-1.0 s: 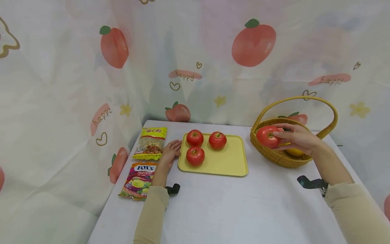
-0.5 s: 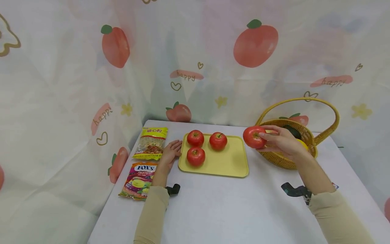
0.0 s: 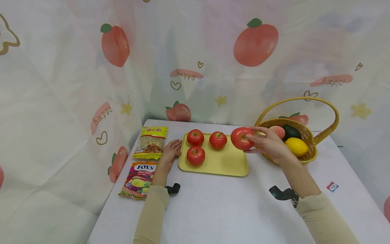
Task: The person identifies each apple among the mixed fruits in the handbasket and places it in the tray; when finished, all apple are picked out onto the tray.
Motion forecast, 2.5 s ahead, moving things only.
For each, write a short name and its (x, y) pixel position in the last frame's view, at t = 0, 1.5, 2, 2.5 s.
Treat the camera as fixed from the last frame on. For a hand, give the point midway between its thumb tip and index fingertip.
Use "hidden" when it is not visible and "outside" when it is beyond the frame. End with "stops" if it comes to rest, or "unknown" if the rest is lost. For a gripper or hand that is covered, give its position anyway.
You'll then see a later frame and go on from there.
red apple: (242, 138) (223, 152) (222, 156) (221, 157)
right hand: (254, 132) (234, 147) (232, 150) (232, 151)

